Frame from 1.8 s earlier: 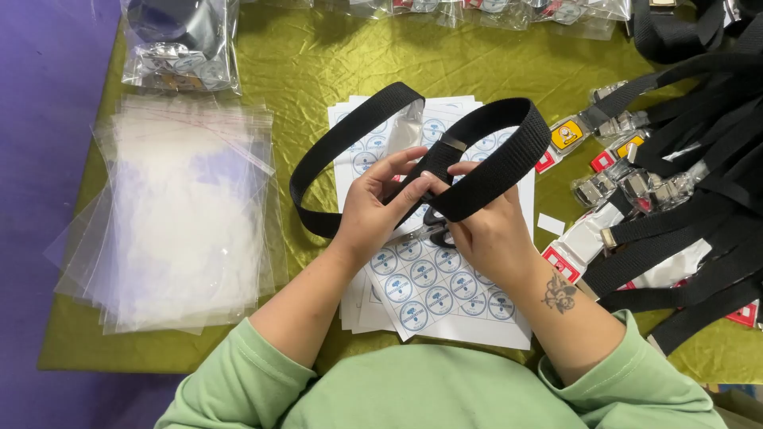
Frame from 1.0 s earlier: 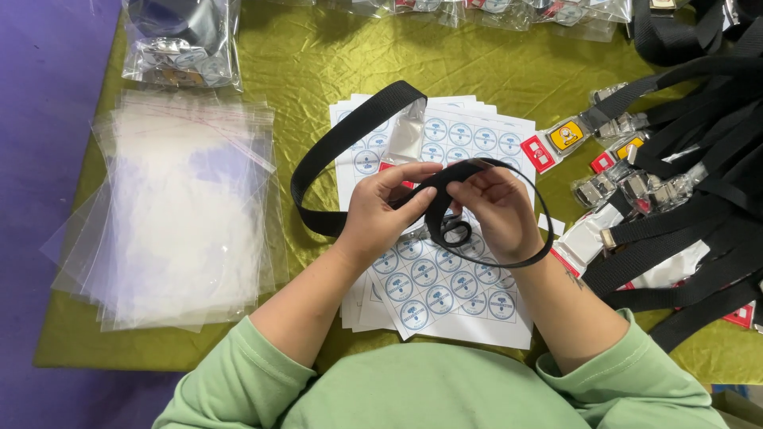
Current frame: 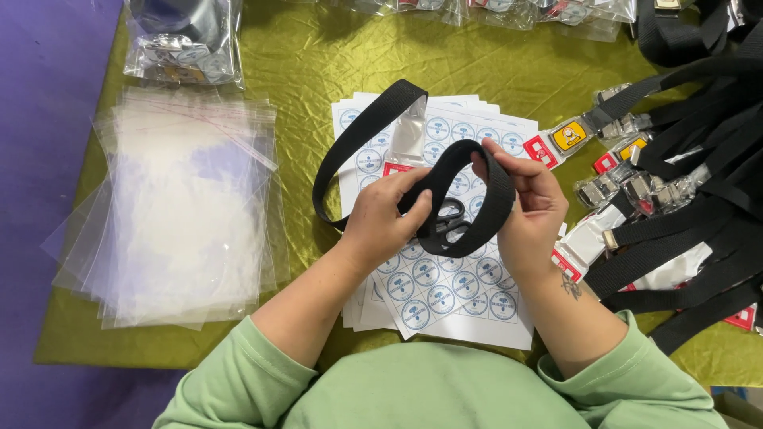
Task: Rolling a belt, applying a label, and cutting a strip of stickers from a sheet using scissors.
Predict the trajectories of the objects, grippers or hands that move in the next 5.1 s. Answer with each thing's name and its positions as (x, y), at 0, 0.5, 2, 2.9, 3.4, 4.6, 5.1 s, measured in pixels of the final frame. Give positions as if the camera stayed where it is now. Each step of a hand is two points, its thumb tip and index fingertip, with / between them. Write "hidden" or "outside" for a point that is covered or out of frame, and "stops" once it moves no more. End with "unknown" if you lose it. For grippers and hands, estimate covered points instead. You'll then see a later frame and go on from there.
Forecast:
black belt with yellow buckle and red tag: (441, 185) (413, 192) (429, 161) (427, 163) (475, 156) (421, 202) (465, 232)
left hand: (434, 190)/(432, 171) (402, 168)/(423, 156) (412, 170)/(421, 154) (390, 161)/(392, 168) (427, 196)/(425, 178) (390, 177)/(412, 141) (453, 235)/(447, 158)
right hand: (496, 169)/(495, 161) (447, 217)/(454, 165) (458, 195)/(455, 166) (451, 206)/(450, 181) (541, 151)/(538, 138) (443, 214)/(437, 197) (440, 213)/(439, 199)

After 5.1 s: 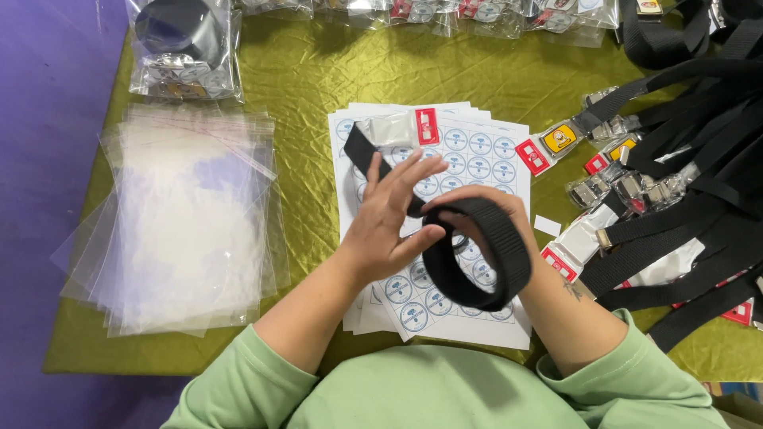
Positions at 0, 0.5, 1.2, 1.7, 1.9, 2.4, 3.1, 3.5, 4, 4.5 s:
black belt with yellow buckle and red tag: (459, 232) (554, 179) (551, 182) (486, 197) (468, 180) (413, 162) (409, 164) (409, 163) (410, 162) (415, 169)
black-handled scissors: (455, 241) (455, 241) (455, 241) (455, 241) (455, 241) (455, 241) (455, 241) (434, 231) (453, 225) (447, 221)
left hand: (446, 235)/(439, 161) (364, 156)/(368, 123) (452, 230)/(441, 244) (440, 194)/(483, 225) (430, 185)/(462, 197) (397, 167)/(379, 144) (377, 166)/(366, 142) (368, 185)/(380, 135) (363, 180)/(379, 143) (387, 170)/(379, 163)
right hand: (434, 215)/(433, 201) (571, 155)/(563, 143) (597, 119)/(583, 144) (523, 150)/(546, 133) (531, 166)/(524, 138) (444, 192)/(464, 145) (443, 199)/(439, 161) (438, 213)/(448, 198) (474, 183)/(465, 175) (414, 224)/(418, 193)

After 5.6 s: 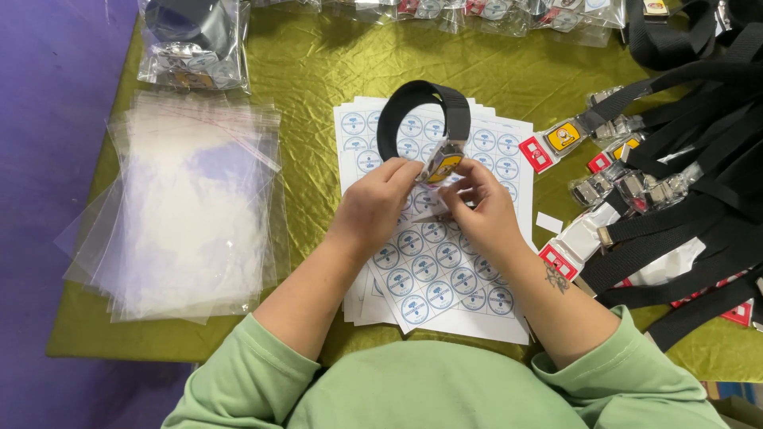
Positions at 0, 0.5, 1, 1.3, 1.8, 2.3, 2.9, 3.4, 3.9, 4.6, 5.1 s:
black belt with yellow buckle and red tag: (424, 135) (424, 152) (424, 149) (427, 148) (428, 148) (463, 143) (469, 143) (464, 142) (438, 161) (449, 180) (459, 174)
clear plastic bag: (199, 209) (199, 209) (199, 209) (199, 209) (202, 207) (328, 116) (326, 151) (320, 150) (310, 150) stops
left hand: (412, 179)/(422, 169) (390, 184)/(406, 175) (296, 136)/(244, 103) (286, 156)/(262, 132) (277, 150)/(279, 130) (390, 162)/(408, 152) (432, 204)/(440, 181) (427, 162)/(435, 160) (433, 181)/(398, 165) (450, 197)/(417, 176) (418, 202)/(393, 175)
right hand: (437, 189)/(442, 164) (494, 181)/(482, 148) (446, 190)/(448, 173) (445, 191)/(448, 174) (443, 191)/(446, 174) (455, 177)/(469, 168) (444, 194)/(452, 154) (456, 184)/(458, 164) (460, 166)/(469, 136) (475, 174)/(481, 151) (499, 171)/(501, 154)

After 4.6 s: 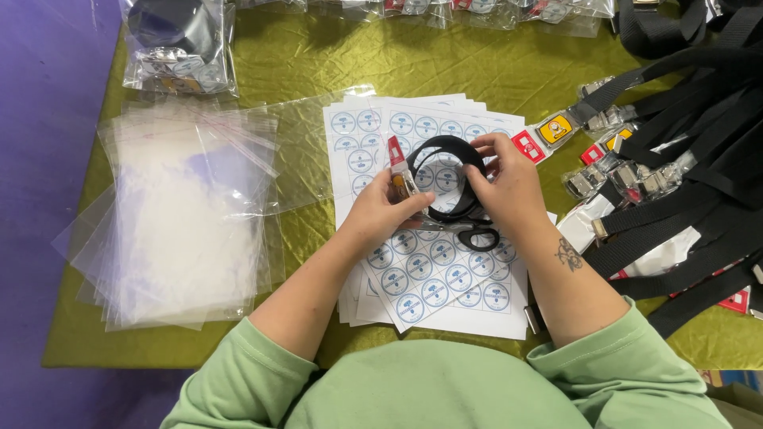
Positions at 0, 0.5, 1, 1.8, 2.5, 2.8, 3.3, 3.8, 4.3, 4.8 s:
black belt with yellow buckle and red tag: (441, 178) (451, 171) (442, 172) (440, 173) (446, 176) (439, 174) (449, 168) (452, 168) (442, 162) (451, 143)
clear plastic bag: (298, 153) (298, 153) (298, 153) (298, 153) (298, 153) (298, 153) (298, 153) (298, 153) (298, 153) (328, 137)
left hand: (441, 195)/(409, 175) (410, 200)/(385, 174) (412, 180)/(372, 136) (443, 196)/(413, 155) (417, 174)/(396, 132) (400, 170)/(397, 148) (407, 177)/(399, 146) (419, 189)/(416, 155) (422, 191)/(419, 155) (411, 190)/(390, 149)
right hand: (467, 170)/(473, 147) (492, 167)/(493, 150) (470, 158)/(479, 130) (438, 188)/(440, 159) (479, 154)/(467, 144) (461, 168)/(461, 125) (461, 163)/(487, 121) (469, 161)/(472, 133) (415, 216)/(437, 155) (456, 168)/(460, 160)

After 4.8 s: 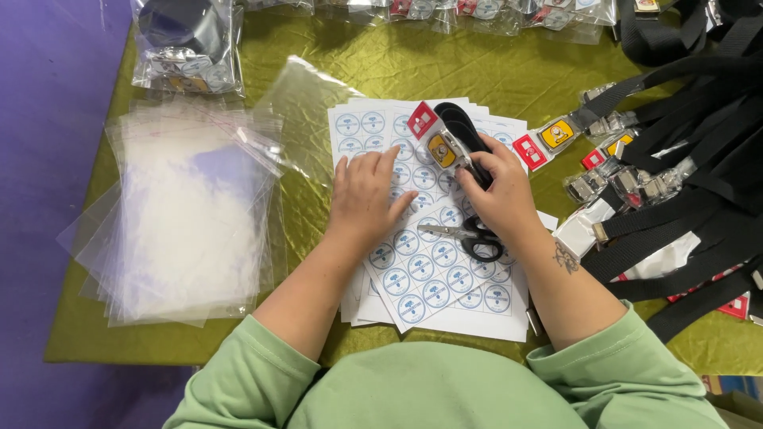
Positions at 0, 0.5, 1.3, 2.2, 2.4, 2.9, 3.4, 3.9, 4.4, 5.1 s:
black belt with yellow buckle and red tag: (454, 145) (465, 135) (466, 132) (477, 122) (477, 127) (425, 173) (423, 173) (425, 175) (422, 177) (431, 179)
clear plastic bag: (334, 137) (351, 138) (351, 139) (350, 120) (360, 110) (369, 116) (347, 83) (348, 70) (350, 75) (363, 89)
left hand: (414, 191)/(394, 150) (378, 166)/(388, 149) (373, 183)/(386, 155) (362, 162)/(374, 150) (368, 163)/(368, 134) (380, 173)/(379, 152) (376, 164)/(376, 131) (375, 164)/(378, 123) (383, 174)/(383, 129) (389, 180)/(421, 135)
right hand: (459, 170)/(463, 162) (468, 161)/(470, 152) (470, 158)/(471, 149) (478, 153)/(478, 141) (480, 154)/(474, 143) (438, 196)/(428, 186) (433, 185)/(425, 180) (429, 192)/(422, 192) (424, 193)/(416, 186) (435, 186)/(434, 173)

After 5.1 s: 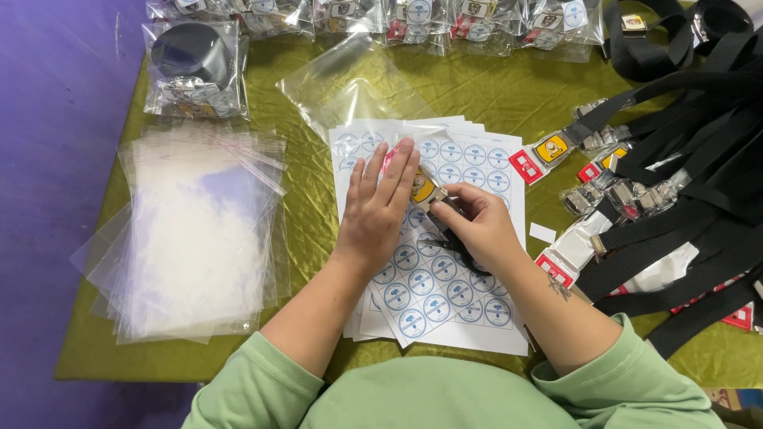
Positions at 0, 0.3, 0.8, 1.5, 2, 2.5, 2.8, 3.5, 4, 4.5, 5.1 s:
black belt with yellow buckle and red tag: (429, 197) (437, 191) (437, 203) (441, 177) (430, 180) (421, 188) (424, 182) (422, 180) (384, 178) (399, 166) (399, 166)
clear plastic bag: (361, 113) (380, 110) (373, 110) (369, 112) (356, 110) (379, 137) (404, 144) (433, 177) (394, 185) (393, 172) (399, 178)
left hand: (388, 198)/(418, 155) (384, 195)/(417, 152) (409, 208)/(435, 163) (431, 224)/(459, 183) (352, 155)/(364, 147) (462, 195)/(428, 184) (386, 170)/(389, 153) (408, 186)/(413, 170) (343, 157)/(376, 146) (381, 169)/(373, 159) (300, 168)/(380, 144)
right hand: (433, 203)/(432, 190) (437, 197)/(434, 189) (435, 202)/(437, 193) (455, 182)/(447, 177) (438, 193)/(436, 185) (433, 202)/(429, 191) (432, 202)/(431, 185) (433, 207)/(437, 185) (414, 235)/(406, 206) (429, 223)/(418, 214) (422, 213)/(416, 203)

